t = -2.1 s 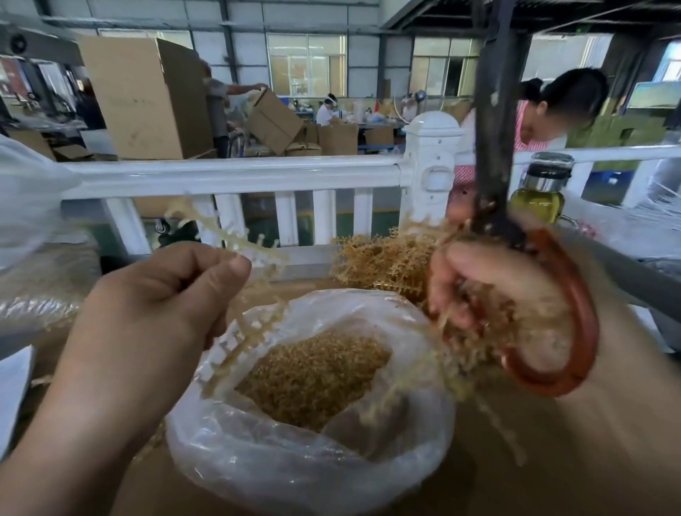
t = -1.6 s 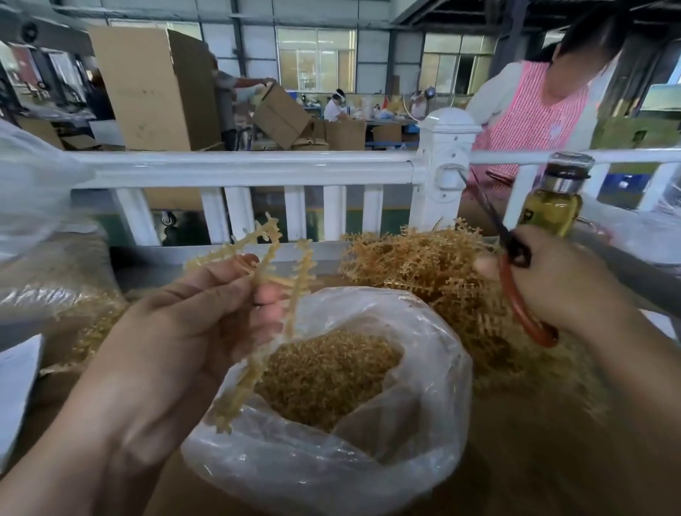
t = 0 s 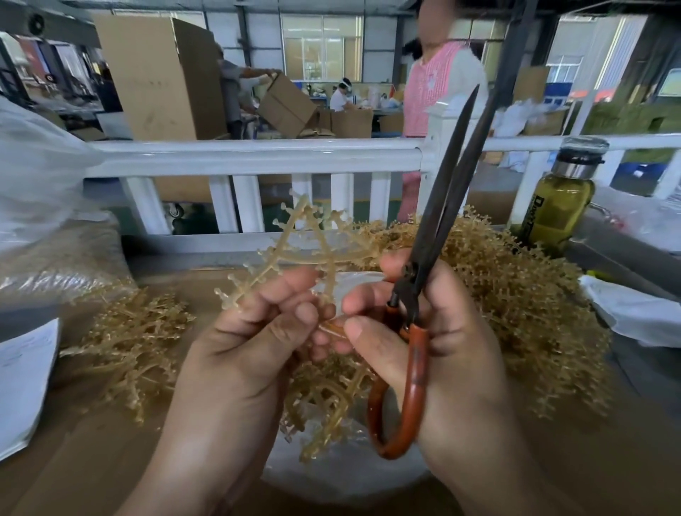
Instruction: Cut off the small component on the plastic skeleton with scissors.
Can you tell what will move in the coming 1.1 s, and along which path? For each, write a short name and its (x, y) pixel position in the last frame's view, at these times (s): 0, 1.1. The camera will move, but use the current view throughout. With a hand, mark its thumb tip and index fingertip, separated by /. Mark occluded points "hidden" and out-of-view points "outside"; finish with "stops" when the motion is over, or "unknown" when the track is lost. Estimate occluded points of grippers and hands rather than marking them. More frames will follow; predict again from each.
red-handled scissors: (410, 282) (406, 314)
amber plastic skeleton: (317, 314) (333, 339)
left hand: (316, 314)/(324, 286) (338, 336)/(332, 311)
right hand: (346, 332)/(371, 271) (362, 349)/(369, 308)

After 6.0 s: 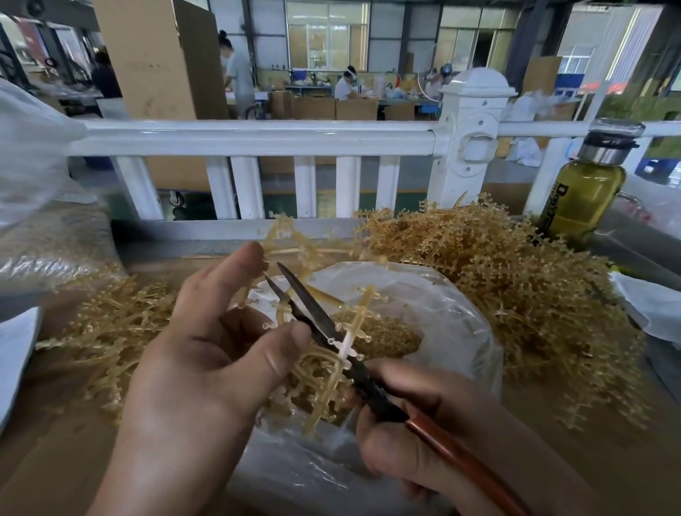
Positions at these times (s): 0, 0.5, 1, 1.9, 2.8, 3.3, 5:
red-handled scissors: hidden hidden (365, 395) (367, 374) (432, 337) (457, 311) hidden
amber plastic skeleton: (314, 335) (334, 386) (329, 396) (325, 379) (295, 304) (362, 347) hidden
left hand: (314, 347)/(263, 248) (317, 392)/(325, 298) (315, 393)/(335, 312) (320, 381)/(324, 315) (275, 299)/(245, 263) (379, 382)/(335, 297) unknown

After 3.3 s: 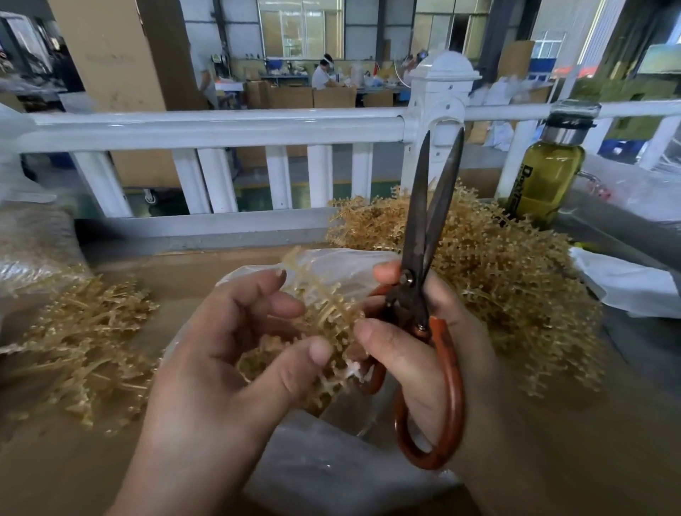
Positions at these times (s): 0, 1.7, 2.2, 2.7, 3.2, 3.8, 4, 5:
red-handled scissors: (412, 289) hidden hidden hidden (396, 297) (387, 317) (393, 330) (371, 368)
amber plastic skeleton: (319, 330) hidden hidden hidden (272, 338) (236, 307) (245, 309) (222, 310)

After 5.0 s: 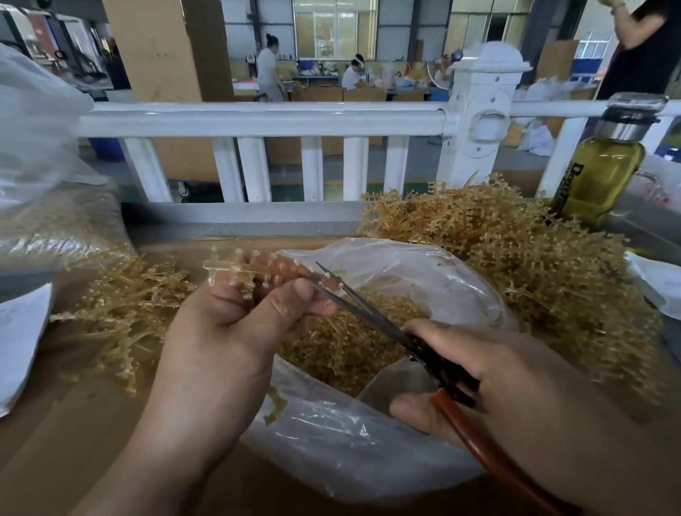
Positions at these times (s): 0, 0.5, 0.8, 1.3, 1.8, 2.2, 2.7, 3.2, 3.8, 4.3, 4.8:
amber plastic skeleton: (271, 283) (281, 285) (281, 284) (279, 284) (276, 279) (279, 281) (277, 282) (279, 286) (283, 285) stops
left hand: (312, 278)/(330, 291) (319, 291)/(338, 300) (331, 286)/(321, 301) (313, 292)/(326, 294) (307, 290)/(317, 289) (315, 290)/(317, 288) (337, 309)/(319, 299) (327, 305)/(315, 298) (321, 297)/(320, 299) (328, 299)/(323, 299) (315, 301)/(324, 304)
right hand: (393, 422)/(400, 305) (392, 417)/(397, 323) unknown

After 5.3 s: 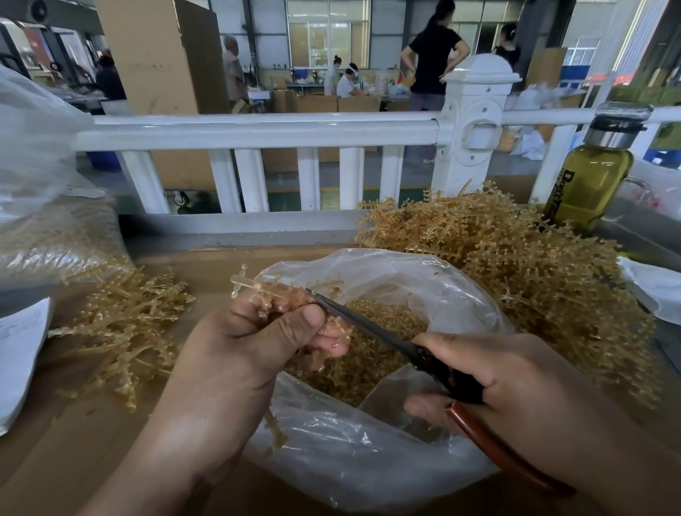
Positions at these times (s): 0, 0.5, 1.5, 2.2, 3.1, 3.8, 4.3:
amber plastic skeleton: (287, 300) (292, 303) (285, 299) (328, 319) (331, 325) stops
left hand: (333, 323)/(329, 317) (320, 316)/(331, 321) (294, 292)/(310, 304) (332, 320)/(326, 333) (332, 322)/(335, 339) (329, 323)/(327, 350) (331, 320)/(330, 346)
right hand: (411, 407)/(413, 373) (409, 405)/(427, 381) (410, 392)/(430, 372) (418, 422)/(391, 342) (412, 418)/(397, 348) (415, 412)/(395, 340) (415, 411)/(403, 349)

